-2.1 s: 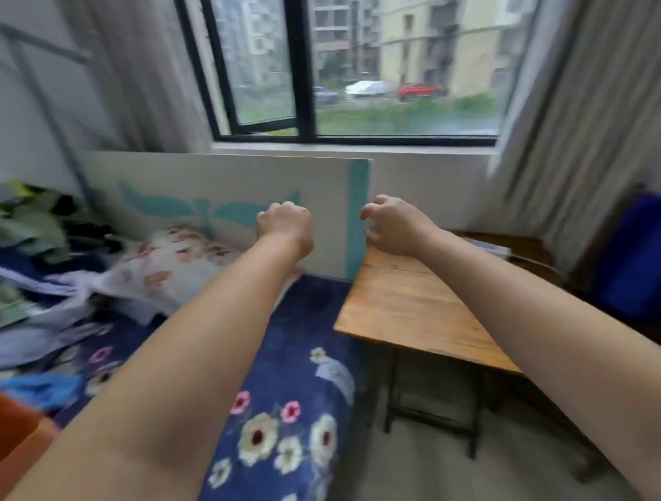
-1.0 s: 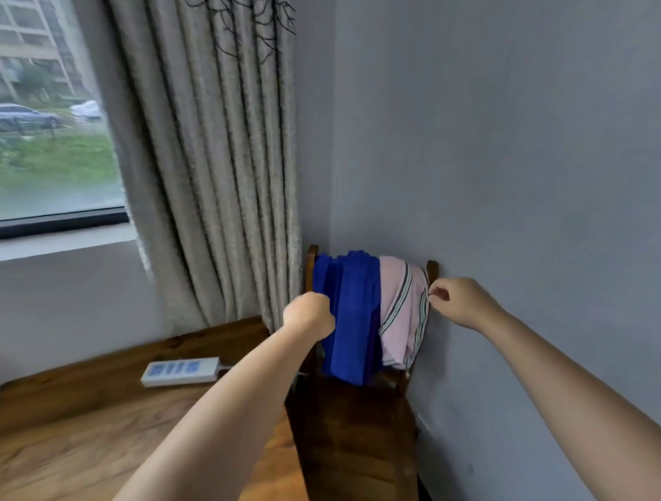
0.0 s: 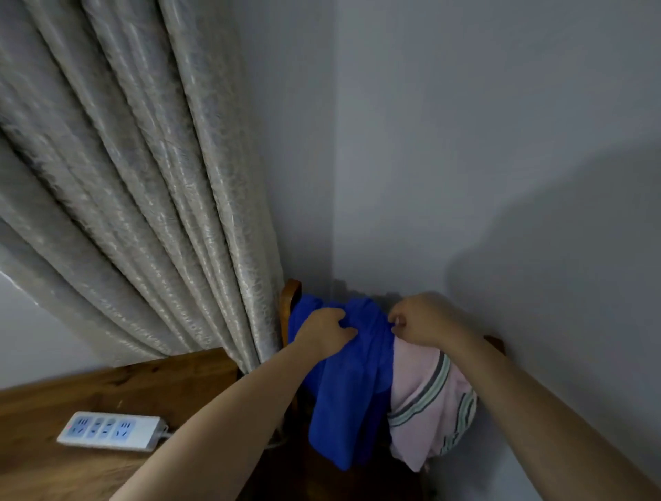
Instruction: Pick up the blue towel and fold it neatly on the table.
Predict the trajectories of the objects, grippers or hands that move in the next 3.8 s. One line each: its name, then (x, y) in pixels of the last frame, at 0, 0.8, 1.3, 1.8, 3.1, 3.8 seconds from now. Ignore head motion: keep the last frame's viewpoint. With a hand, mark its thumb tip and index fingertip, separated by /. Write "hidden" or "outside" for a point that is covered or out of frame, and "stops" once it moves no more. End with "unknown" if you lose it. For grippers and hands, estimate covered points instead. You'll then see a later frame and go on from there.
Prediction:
blue towel: (349, 377) (301, 336) (125, 369) outside outside outside
left hand: (353, 327)/(337, 332) (231, 249)/(230, 234) outside unknown
right hand: (391, 321)/(382, 317) (323, 269)/(323, 285) outside outside outside outside

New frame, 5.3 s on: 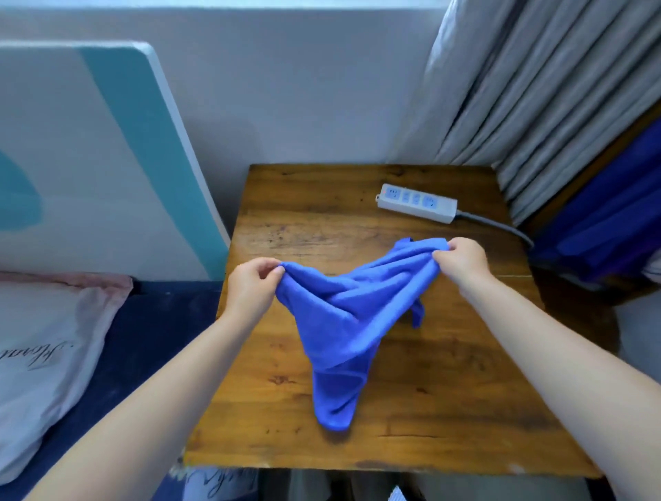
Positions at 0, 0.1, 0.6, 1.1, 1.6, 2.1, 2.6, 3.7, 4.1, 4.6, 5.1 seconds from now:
blue towel: (349, 315) (359, 300) (420, 151) (394, 264) (347, 180) (334, 320) (342, 347) (344, 341) (336, 331) (339, 331) (343, 352)
left hand: (277, 269)/(285, 266) (279, 224)/(287, 222) (297, 23)/(309, 27) (239, 122)/(249, 123) (227, 114)/(235, 117) (286, 381)/(280, 384) (279, 304)/(285, 305) (250, 286)/(251, 292) (252, 275)/(250, 277) (260, 276)/(259, 274) (249, 294)/(246, 296)
right hand: (440, 260)/(438, 264) (460, 225)/(452, 222) (602, 60)/(595, 51) (566, 148)/(568, 145) (503, 118)/(484, 114) (441, 380)/(437, 385) (409, 292)/(407, 297) (388, 256)/(381, 263) (384, 246)/(380, 252) (385, 251)/(386, 252) (403, 263)/(401, 267)

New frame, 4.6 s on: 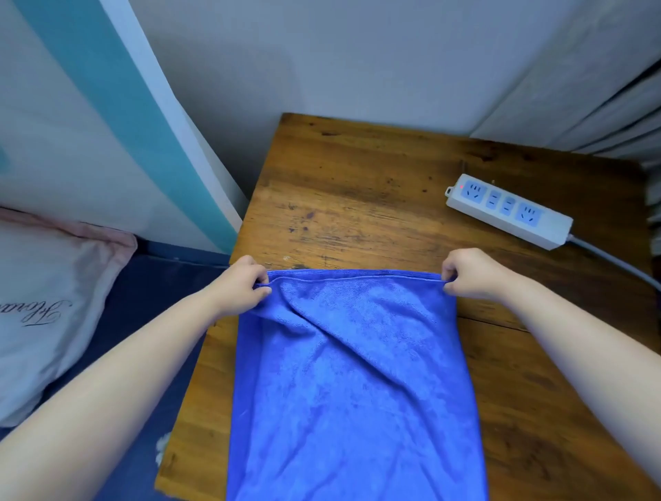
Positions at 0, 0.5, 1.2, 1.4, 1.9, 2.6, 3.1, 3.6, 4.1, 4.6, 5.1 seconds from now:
blue towel: (355, 387) (355, 423) (354, 415) (351, 418) (378, 417) (494, 261) (505, 227) (407, 311) (372, 362) (369, 373) (371, 381)
left hand: (268, 287)/(264, 291) (248, 315)/(245, 314) (248, 295)/(244, 298) (242, 300)/(235, 308) (220, 243)/(178, 255) (208, 49)/(204, 52) outside (221, 347)/(220, 346) (227, 438)/(217, 442) (305, 359)/(302, 345) (395, 292)/(397, 267)
right hand: (443, 285)/(444, 288) (468, 320)/(463, 323) (463, 301)/(456, 305) (459, 303)/(460, 305) (604, 287)/(629, 302) outside outside (596, 422)/(575, 411) outside (480, 391)/(480, 389) (504, 308)/(481, 297)

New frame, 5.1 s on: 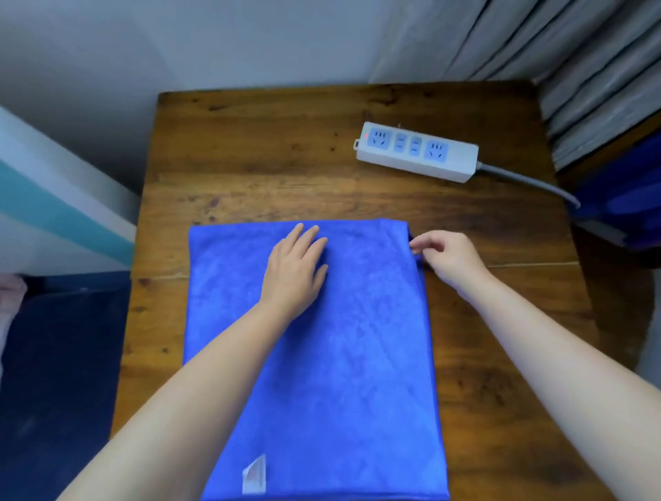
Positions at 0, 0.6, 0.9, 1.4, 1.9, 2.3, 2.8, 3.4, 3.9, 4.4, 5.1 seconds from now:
blue towel: (315, 362) (319, 321) (319, 327) (319, 327) (319, 327) (313, 338) (317, 300) (317, 331) (318, 336) (317, 346) (315, 344)
left hand: (321, 263)/(319, 237) (372, 258)/(361, 245) (372, 256)/(361, 241) (367, 261)/(362, 235) (274, 240)/(273, 219) (208, 236)/(219, 224) (167, 198)/(178, 202) (168, 411)/(178, 398) (173, 439)/(185, 426) (161, 452)/(171, 436) (176, 444)/(175, 440)
right hand: (430, 250)/(407, 246) (409, 239)/(408, 238) (444, 221)/(443, 223) (429, 216)/(425, 218) (398, 219)/(390, 202) (406, 216)/(404, 219) (463, 198)/(457, 196) (466, 390)/(457, 389) (469, 414)/(455, 411) (458, 418)/(458, 415) (455, 396)/(458, 399)

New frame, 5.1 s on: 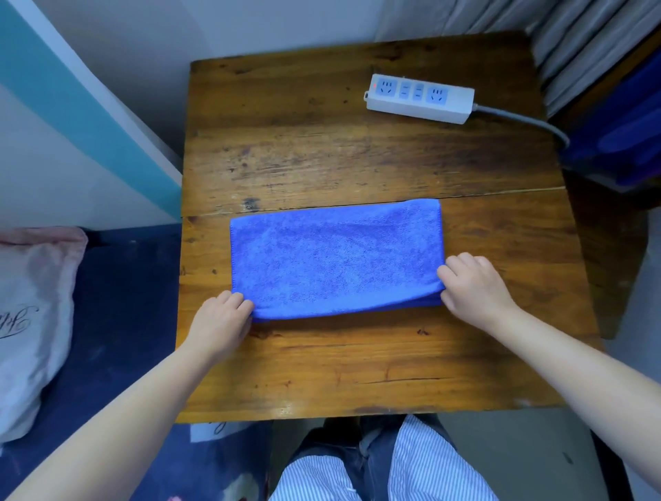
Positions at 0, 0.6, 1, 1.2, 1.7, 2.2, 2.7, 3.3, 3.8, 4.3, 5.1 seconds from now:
blue towel: (338, 259) (343, 244) (341, 255) (341, 254) (341, 263) (341, 264) (341, 266) (284, 263) (289, 264) (289, 268) (282, 270)
left hand: (229, 338)/(230, 330) (223, 240)/(210, 251) (234, 308)/(233, 310) (238, 298)/(225, 306) (256, 322)/(252, 309) (346, 253)/(329, 224) (350, 256)/(330, 220) (214, 308)/(192, 289) (246, 302)/(245, 304) (267, 293)/(259, 308) (240, 303)/(216, 297)
right hand: (454, 286)/(457, 289) (472, 216)/(474, 219) (463, 284)/(466, 292) (469, 276)/(474, 282) (471, 328)/(463, 315) (436, 273)/(452, 265) (420, 278)/(421, 279) (293, 266)/(300, 259) (336, 297)/(331, 289) (293, 221)/(293, 201) (274, 221)/(284, 207)

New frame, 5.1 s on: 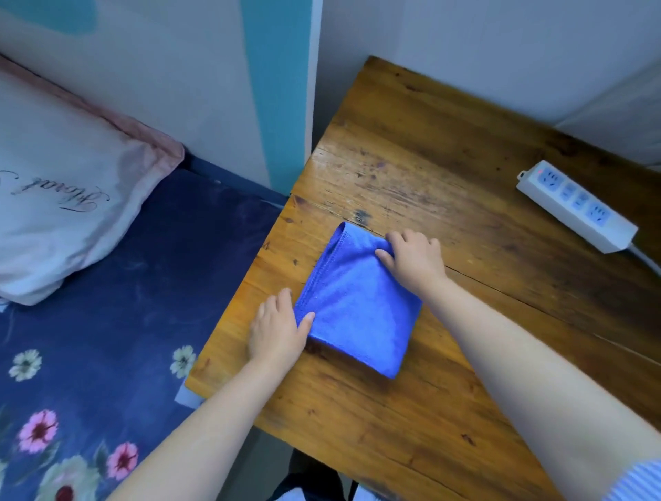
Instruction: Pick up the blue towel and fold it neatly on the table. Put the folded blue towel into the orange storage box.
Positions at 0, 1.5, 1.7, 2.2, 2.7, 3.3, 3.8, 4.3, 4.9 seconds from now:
blue towel: (362, 299) (376, 296) (378, 324) outside outside outside outside outside outside
left hand: (307, 309)/(285, 288) (312, 372)/(322, 335) (310, 390)/(313, 371) outside outside outside outside outside outside
right hand: (379, 248)/(391, 238) (416, 362)/(405, 347) (430, 358)/(412, 337) outside/(146, 475) outside outside outside outside outside

